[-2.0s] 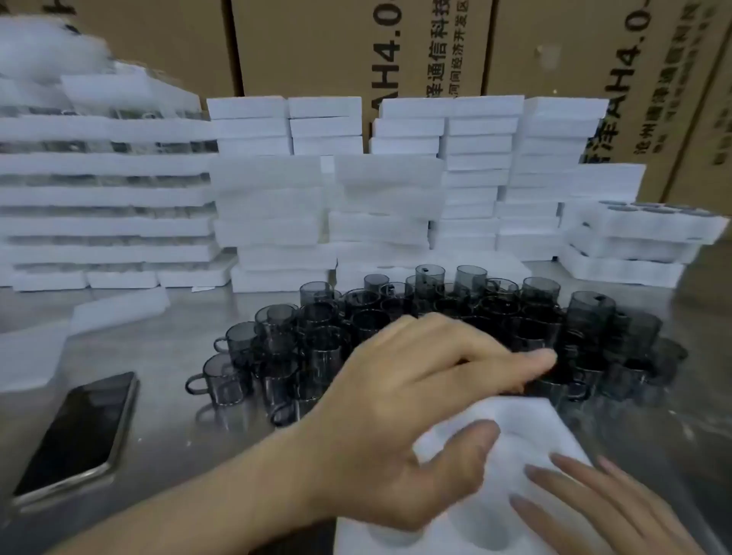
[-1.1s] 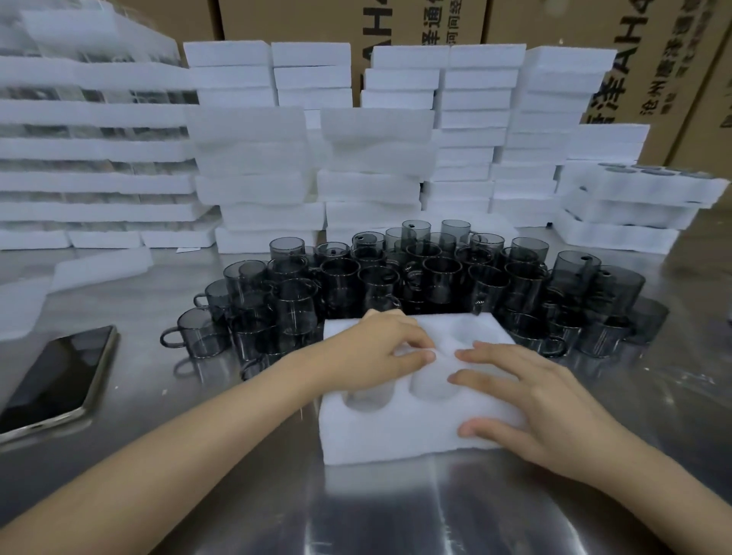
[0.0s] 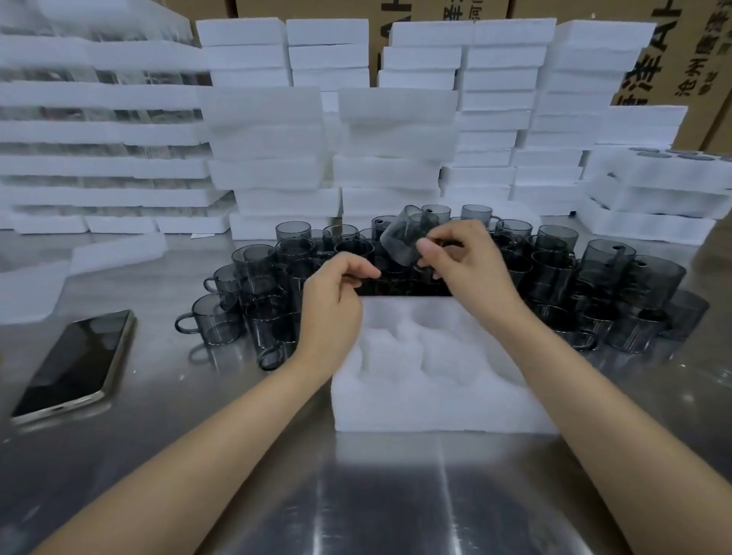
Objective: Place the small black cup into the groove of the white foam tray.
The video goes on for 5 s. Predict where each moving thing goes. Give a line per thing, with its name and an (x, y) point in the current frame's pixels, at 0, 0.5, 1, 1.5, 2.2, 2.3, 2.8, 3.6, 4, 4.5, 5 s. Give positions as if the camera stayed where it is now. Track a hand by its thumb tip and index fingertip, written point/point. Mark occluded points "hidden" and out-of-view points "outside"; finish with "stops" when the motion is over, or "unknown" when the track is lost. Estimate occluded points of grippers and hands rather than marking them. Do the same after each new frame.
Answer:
small black glass cup: (406, 236) (387, 296) (380, 313) stops
small black glass cup: (524, 276) (524, 276) (524, 276) (486, 270) (445, 264) (447, 282) (441, 308) (435, 316) stops
small black glass cup: (470, 268) (470, 268) (470, 268) (470, 268) (470, 268) (470, 268) (470, 268) (470, 268) (462, 262) (469, 247) (495, 302)
left hand: (340, 294)/(376, 272) (348, 279)/(382, 245) (360, 296)/(382, 286) (361, 294)/(381, 278) (357, 295)/(379, 281) (357, 295)/(379, 283) (359, 294)/(378, 285) (357, 296)/(379, 288) stops
right hand: (419, 241)/(421, 245) (383, 303)/(395, 301) (385, 327)/(388, 325) (502, 250)/(504, 235) (462, 249)/(452, 229) (458, 266)/(445, 249) (447, 293)/(435, 289) (432, 290)/(431, 295) (461, 274)/(452, 244) (479, 231)/(478, 245) (489, 301)/(507, 307)

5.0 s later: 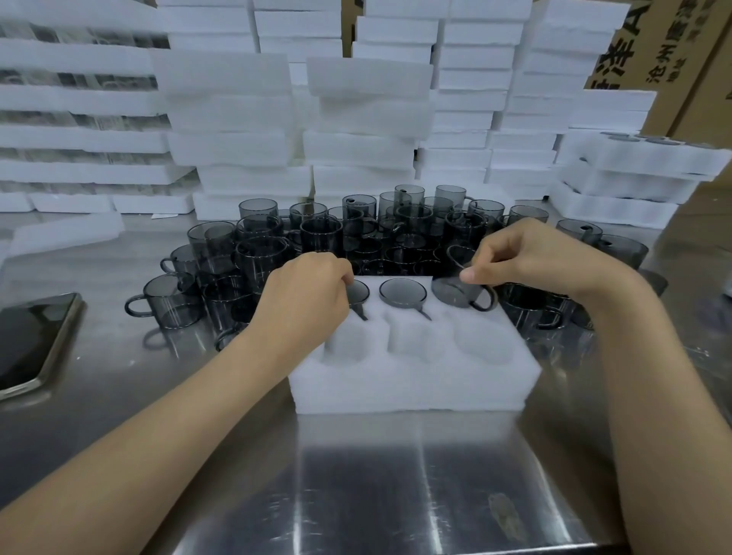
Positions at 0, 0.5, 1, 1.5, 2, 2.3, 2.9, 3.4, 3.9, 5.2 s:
small black glass cup: (460, 277) (457, 294) stops
small black glass cup: (262, 260) (262, 260) (263, 260) (343, 219) (352, 295) (345, 322) (341, 329) (341, 338) stops
small black glass cup: hidden hidden hidden hidden (254, 326) (254, 326) (254, 326) (257, 327) (254, 297) (426, 237)
left hand: (325, 272)/(348, 272) (327, 275)/(345, 274) (280, 246)/(266, 257) (350, 241)/(348, 243) (286, 204)/(289, 202) (236, 199)/(249, 205) (281, 273)/(257, 268) (274, 300)/(272, 283) (275, 275)/(268, 273) (344, 351)/(382, 303)
right hand: (457, 278)/(475, 284) (449, 281)/(440, 248) (436, 253)/(424, 243) (366, 261)/(371, 198) (348, 297)/(347, 256) (339, 334)/(318, 284) (336, 360)/(317, 306) (343, 362)/(313, 319) (342, 361)/(315, 324) (443, 212)/(432, 214)

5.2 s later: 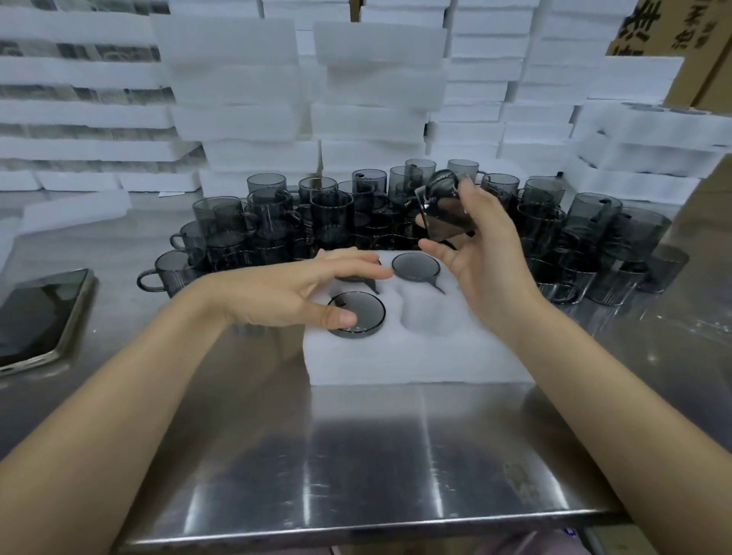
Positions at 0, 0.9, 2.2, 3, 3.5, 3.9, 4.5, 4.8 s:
small black glass cup: (444, 206) (424, 293) (414, 309) (410, 285) stops
small black glass cup: (538, 227) (538, 227) (538, 227) (538, 227) (534, 223) (463, 196) (480, 263) (484, 267)
left hand: (358, 323)/(396, 276) (368, 321)/(394, 276) (366, 268)/(386, 244) (351, 248)/(379, 239) (326, 259)/(362, 250) (323, 259)/(363, 253) (321, 258)/(360, 257) (321, 259)/(360, 259)
right hand: (461, 180)/(449, 184) (390, 248)/(421, 262) (362, 300)/(365, 250) (373, 241)/(357, 239) (514, 216)/(510, 194) (483, 183)/(478, 170) (496, 270)/(501, 252) (503, 276)/(508, 267)

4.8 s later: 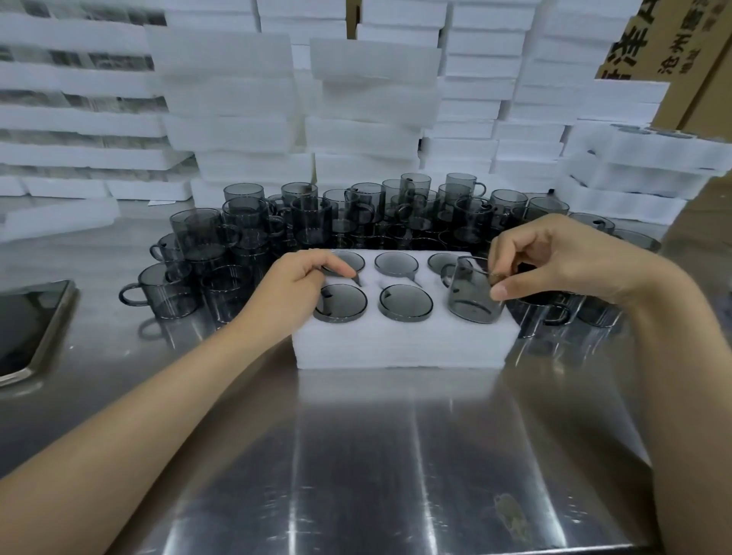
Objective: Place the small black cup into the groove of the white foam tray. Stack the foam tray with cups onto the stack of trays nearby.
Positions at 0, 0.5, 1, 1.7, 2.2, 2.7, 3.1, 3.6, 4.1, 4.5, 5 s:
white six-slot foam tray: (403, 308) (403, 308) (403, 308) (403, 308) (403, 308) (403, 308) (403, 308) (403, 308) (403, 308) (402, 311) (266, 99)
white six-slot foam tray: (475, 180) (475, 180) (475, 180) (475, 180) (475, 180) (475, 180) (475, 180) (469, 152) (554, 78) (519, 153) (595, 78)
small black glass cup: (344, 263) (344, 263) (344, 263) (344, 263) (344, 263) (344, 263) (344, 263) (344, 263) (344, 263) (343, 265) (280, 205)
small black glass cup: (396, 264) (396, 264) (396, 264) (396, 264) (396, 264) (396, 264) (396, 264) (396, 264) (396, 264) (397, 265) (333, 185)
small black glass cup: (446, 264) (446, 264) (446, 264) (446, 264) (446, 264) (446, 264) (446, 264) (446, 264) (446, 264) (450, 266) (383, 156)
small black glass cup: (340, 303) (340, 303) (340, 303) (340, 303) (340, 303) (340, 303) (340, 303) (340, 303) (340, 303) (340, 303) (280, 239)
small black glass cup: (405, 303) (405, 303) (405, 303) (405, 303) (405, 303) (405, 303) (405, 303) (405, 303) (405, 303) (406, 303) (340, 212)
small black glass cup: (476, 289) (470, 292) (470, 294) (471, 297) (469, 303) (470, 304) (470, 304) (470, 304) (470, 304) (470, 305) (408, 187)
left hand: (311, 275)/(351, 276) (311, 277)/(353, 276) (314, 277)/(354, 276) (314, 277)/(355, 277) (315, 275)/(354, 276) (319, 272)/(347, 280) (328, 272)/(350, 275) (331, 260)/(348, 265) (329, 259)/(341, 250) (337, 304)/(333, 319) (195, 174)/(224, 169)
right hand: (495, 299)/(500, 289) (468, 297)/(463, 276) (465, 314)/(447, 285) (467, 328)/(437, 295) (472, 324)/(442, 292) (481, 128)/(471, 146) (486, 161)/(486, 184) (514, 161)/(506, 162) (607, 75)/(636, 63) (635, 161)/(638, 161) (708, 201)/(635, 165)

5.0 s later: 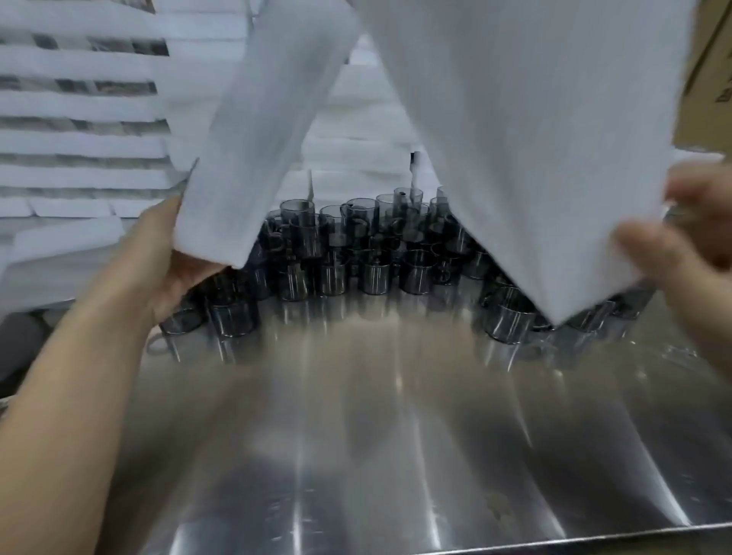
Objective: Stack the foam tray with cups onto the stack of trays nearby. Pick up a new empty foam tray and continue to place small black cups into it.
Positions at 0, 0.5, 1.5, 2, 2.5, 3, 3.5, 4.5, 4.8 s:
white six-slot foam tray: (265, 132) (293, 135) (491, 157) (544, 175) (481, 195) stops
white six-slot foam tray: (538, 132) (346, 351) (350, 347) (361, 327) (350, 320) (364, 339) (355, 357) (401, 330) (397, 331)
small black glass cup: (280, 226) (202, 156) (403, 102) (506, 159) (453, 180) (453, 184) stops
small black glass cup: (328, 205) (236, 99) (472, 93) (541, 152) (480, 179) (481, 185) (482, 193) stops
small black glass cup: (376, 181) (276, 34) (536, 87) (583, 146) (512, 179) hidden hidden (506, 200) (506, 200)
small black glass cup: (279, 257) (211, 188) (432, 153) (493, 173) (446, 188) (445, 191) stops
small black glass cup: (335, 232) (251, 123) (512, 141) (529, 167) (475, 187) (475, 192) (474, 199) stops
small black glass cup: (397, 210) (300, 46) (584, 129) (573, 161) (507, 184) (506, 192) (506, 203) stops
small black glass cup: (450, 200) (450, 200) (450, 200) (450, 200) (450, 200) (449, 199) (441, 145) (332, 277) (329, 279)
left hand: (200, 199)/(227, 193) (205, 202)/(219, 212) (346, 257)/(369, 260) (393, 328)/(410, 300) (392, 315)/(404, 313) (387, 332)/(401, 305) (381, 328)/(397, 316) (312, 262)/(329, 244) (310, 257)/(328, 252)
right hand: (638, 228)/(588, 192) (444, 285)/(410, 264) (591, 130)/(575, 131) (575, 157)/(593, 165) (503, 193)/(506, 190) (467, 195)/(447, 189) (453, 146)/(456, 146) (338, 268)/(337, 263) (346, 267)/(336, 255)

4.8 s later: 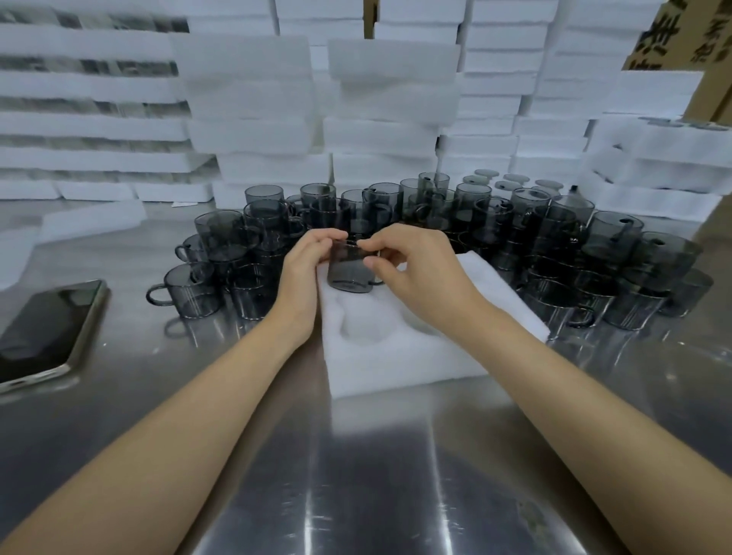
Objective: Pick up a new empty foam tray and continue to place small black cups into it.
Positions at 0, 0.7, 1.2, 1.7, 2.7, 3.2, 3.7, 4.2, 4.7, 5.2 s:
small black glass cup: (253, 291) (253, 291) (253, 291) (294, 271) (394, 225) (419, 219) (406, 253) (402, 261) (404, 268) (405, 272)
small black glass cup: (222, 233) (222, 233) (222, 233) (222, 233) (222, 233) (222, 233) (222, 233) (220, 233) (224, 222) (296, 180)
left hand: (332, 242)/(350, 238) (327, 240)/(345, 227) (324, 242)/(337, 236) (279, 276)/(280, 257) (365, 221)/(373, 228) (354, 234)/(354, 226) (344, 250)/(360, 253) (235, 247)/(220, 219) (217, 260)/(216, 222) (283, 200)/(287, 181)
right hand: (369, 254)/(359, 241) (362, 270)/(357, 260) (355, 281)/(363, 291) (369, 272)/(364, 289) (372, 257)/(399, 199) (404, 211)/(416, 205) (391, 244)/(401, 214) (396, 266)/(379, 231) (400, 276)/(374, 252) (397, 265)/(386, 232)

